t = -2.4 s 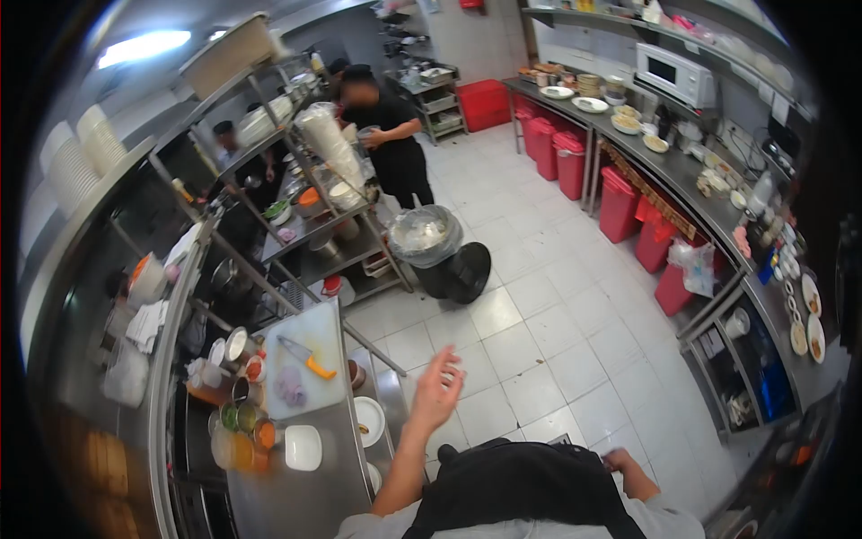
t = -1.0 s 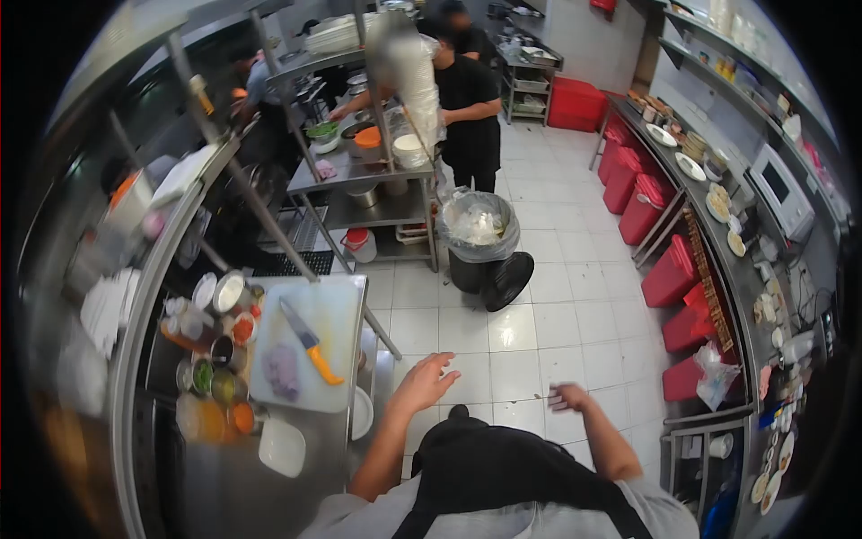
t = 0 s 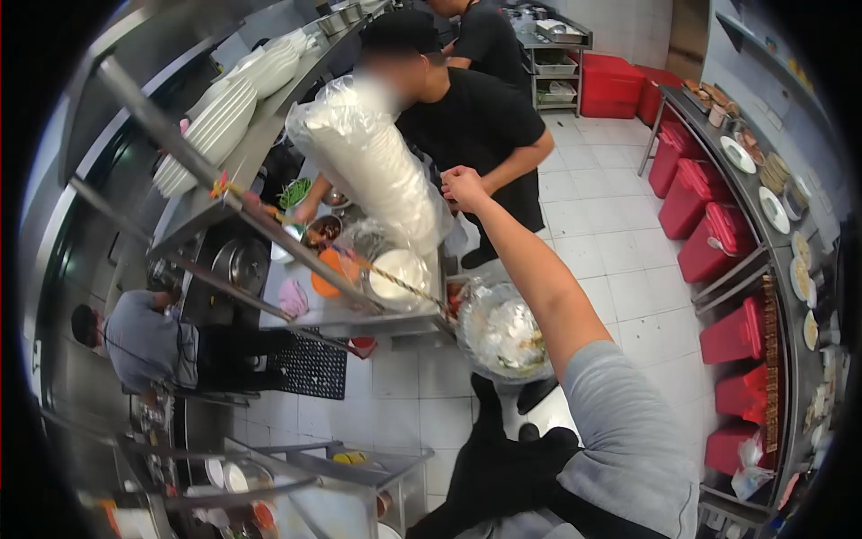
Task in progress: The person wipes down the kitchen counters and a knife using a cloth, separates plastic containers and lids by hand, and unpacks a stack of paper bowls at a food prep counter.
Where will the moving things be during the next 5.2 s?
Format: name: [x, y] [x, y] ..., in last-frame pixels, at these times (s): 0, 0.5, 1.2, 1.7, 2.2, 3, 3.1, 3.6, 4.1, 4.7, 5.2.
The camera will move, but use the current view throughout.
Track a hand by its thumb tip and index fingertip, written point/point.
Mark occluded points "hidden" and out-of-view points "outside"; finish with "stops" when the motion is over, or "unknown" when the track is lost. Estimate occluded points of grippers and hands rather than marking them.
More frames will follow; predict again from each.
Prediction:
clear plastic container (outer): hidden hidden [498, 243] [525, 484] [506, 537] outside outside outside outside outside outside
clear plastic container (inner): hidden hidden [505, 242] [532, 480] [513, 535] outside outside outside outside outside outside
clear round plastic lid: hidden hidden [526, 239] [555, 466] [535, 521] outside outside outside outside outside outside
left hand: [434, 508]/[433, 505] [422, 454]/[421, 447] [430, 363]/[427, 346] [546, 478]/[531, 417] [530, 538]/[507, 492] outside/[463, 533] outside/[463, 536] outside outside/[468, 537] outside/[468, 518] outside/[454, 523]
right hand: [440, 169]/[443, 176] [428, 171]/[439, 179] [544, 235]/[541, 238] [579, 425]/[566, 401] [536, 508]/[518, 499] outside outside outside outside outside/[485, 526] outside/[475, 519]

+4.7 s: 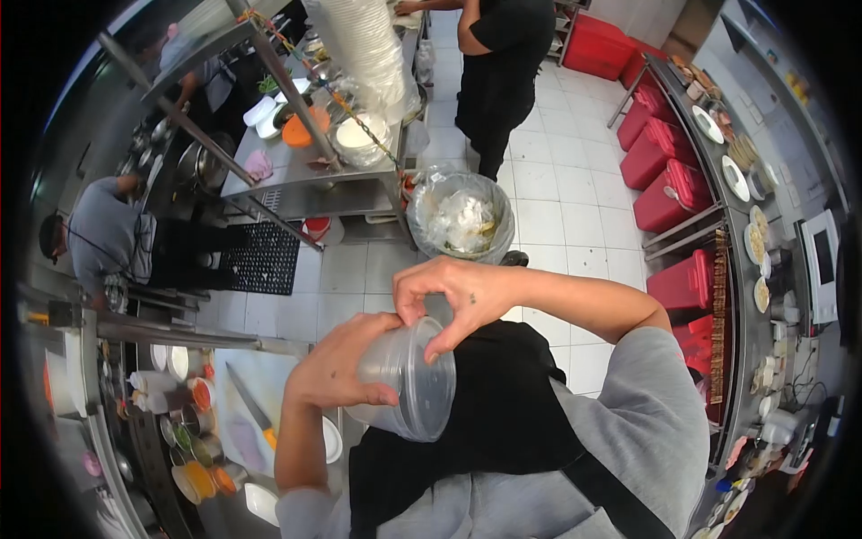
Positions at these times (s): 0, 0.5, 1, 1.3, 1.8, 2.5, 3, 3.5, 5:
clear plastic container (outer): [401, 380] [378, 377] [368, 382] [365, 392] [362, 396] [349, 399] [370, 385] [374, 405] [377, 385]
clear plastic container (inner): [409, 380] [385, 378] [374, 383] [372, 393] [365, 395] [351, 399] [374, 384] [379, 404] [381, 384]
clear round plastic lid: [428, 379] [395, 380] [371, 387] [372, 398] [356, 395] [337, 402] [358, 386] [351, 409] [368, 386]
left hand: [399, 406]/[403, 320] [373, 399]/[387, 320] [337, 404]/[379, 319] [338, 408]/[376, 333] [311, 398]/[348, 342] [298, 354]/[345, 332] [347, 385]/[342, 337] [353, 400]/[345, 360] [345, 364]/[351, 332]
right hand: [436, 350]/[421, 316] [421, 347]/[410, 313] [420, 353]/[408, 320] [420, 346]/[413, 329] [418, 349]/[416, 344] [383, 355]/[383, 341] [384, 334]/[374, 324] [392, 353]/[375, 345] [409, 330]/[396, 319]

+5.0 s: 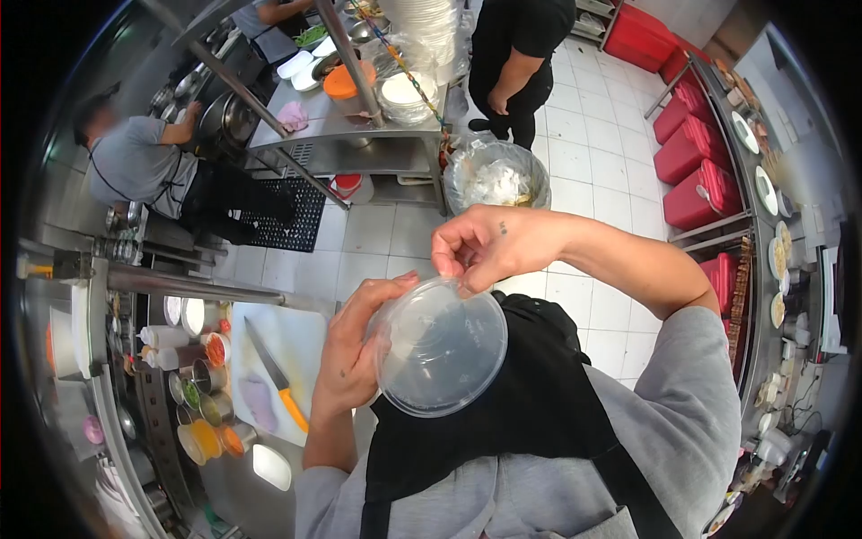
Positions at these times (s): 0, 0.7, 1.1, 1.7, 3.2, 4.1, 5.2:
clear plastic container (outer): [434, 346] [354, 362] [338, 437] [319, 415] [414, 171] [435, 138] hidden
clear plastic container (inner): [438, 346] [355, 361] [339, 436] [335, 408] [505, 181] [528, 99] hidden
clear round plastic lid: [443, 346] [429, 221] [293, 348] [251, 361] [251, 361] hidden [232, 388]
left hand: [400, 322]/[409, 288] [308, 362]/[305, 324] [274, 461]/[300, 398] [285, 453]/[298, 359] [414, 229]/[386, 207] [446, 165]/[426, 163] unknown
right hand: [472, 290]/[459, 277] [456, 200]/[450, 197] [294, 329]/[297, 319] [343, 353]/[349, 340] [554, 184]/[557, 173] [558, 120]/[559, 111] [314, 344]/[302, 344]

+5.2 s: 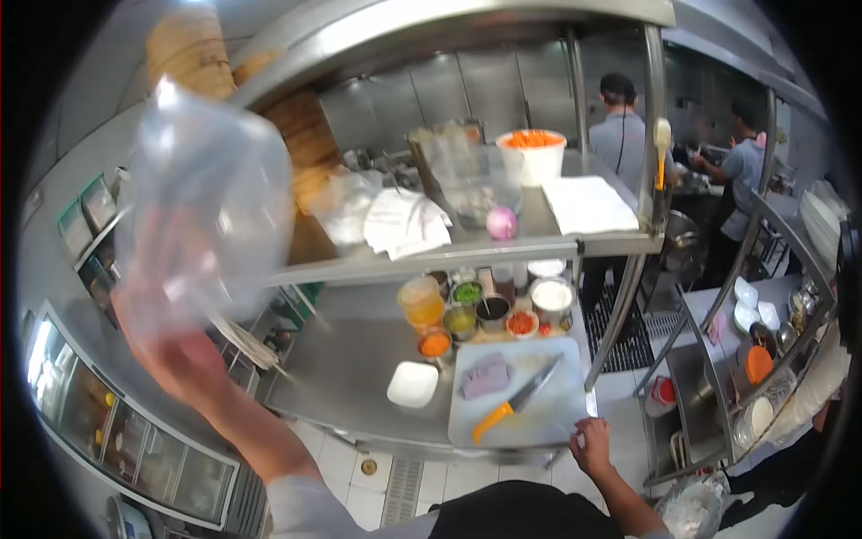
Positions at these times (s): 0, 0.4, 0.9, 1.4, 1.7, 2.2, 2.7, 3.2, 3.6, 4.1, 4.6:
clear plastic container (outer): [205, 209] outside [284, 30] [304, 26] [304, 26] hidden hidden hidden hidden hidden hidden
clear round plastic lid: [590, 408] [575, 435] [530, 442] [535, 459] [590, 463] hidden hidden hidden hidden hidden hidden
left hand: [134, 307]/[155, 258] [187, 26]/[227, 25] [243, 50]/[258, 35] [256, 46]/[262, 68] [251, 51]/[255, 54] unknown
right hand: [575, 437]/[578, 429] [599, 429]/[605, 431] [577, 415]/[584, 415] [578, 445]/[587, 444] [593, 477]/[601, 475] outside unknown

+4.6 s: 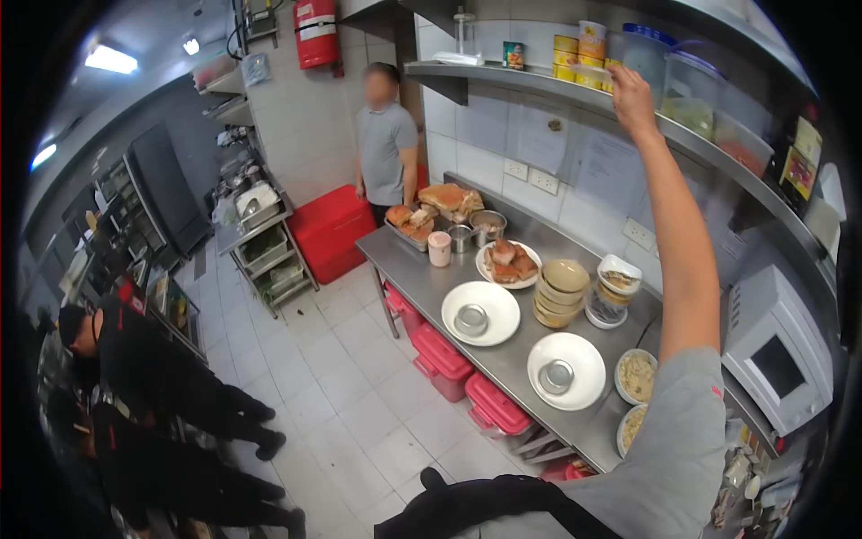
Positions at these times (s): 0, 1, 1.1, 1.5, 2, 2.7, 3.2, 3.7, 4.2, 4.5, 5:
left hand: [382, 518]/[379, 522] outside outside outside outside unknown
right hand: [617, 77]/[612, 66] [516, 250]/[505, 195] [512, 266]/[495, 210] outside outside unknown

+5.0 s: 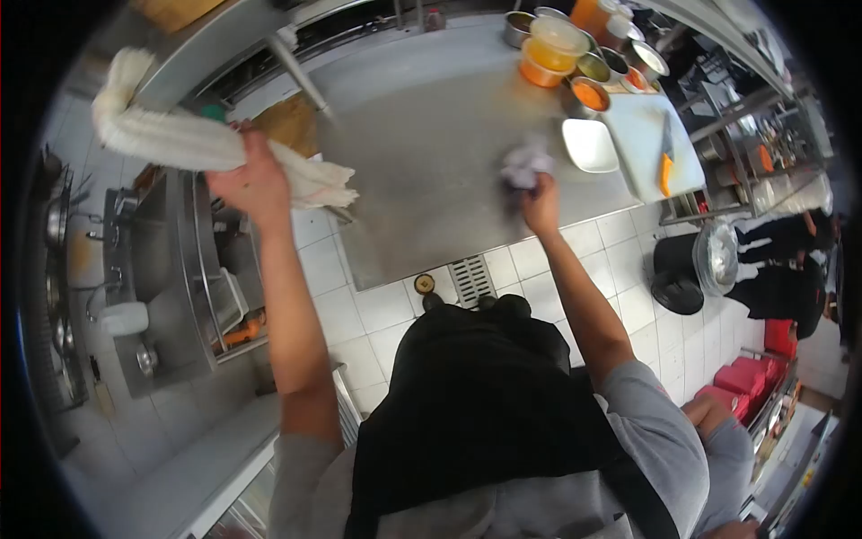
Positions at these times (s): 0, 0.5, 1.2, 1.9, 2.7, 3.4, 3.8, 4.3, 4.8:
light purple cloth: [527, 166] [417, 225] [424, 235] [429, 243] [483, 171] stops
knotted white towel: [215, 148] [214, 142] [241, 159] [225, 144] [204, 193] [636, 337] [126, 239] [410, 192] [136, 214]
left hand: [252, 123]/[244, 122] [255, 124]/[248, 123] [277, 144]/[260, 141] [259, 134]/[251, 142] [256, 206]/[248, 194] [604, 308]/[585, 296] [157, 320]/[130, 339] [470, 211]/[497, 183] [171, 307]/[140, 289]
right hand: [522, 189]/[527, 170] [427, 230]/[413, 218] [391, 100]/[380, 94] [446, 255]/[432, 259] [498, 292]/[480, 276] [617, 327]/[614, 331] [617, 329]/[613, 332] [604, 322]/[601, 323] [598, 339]/[593, 341]

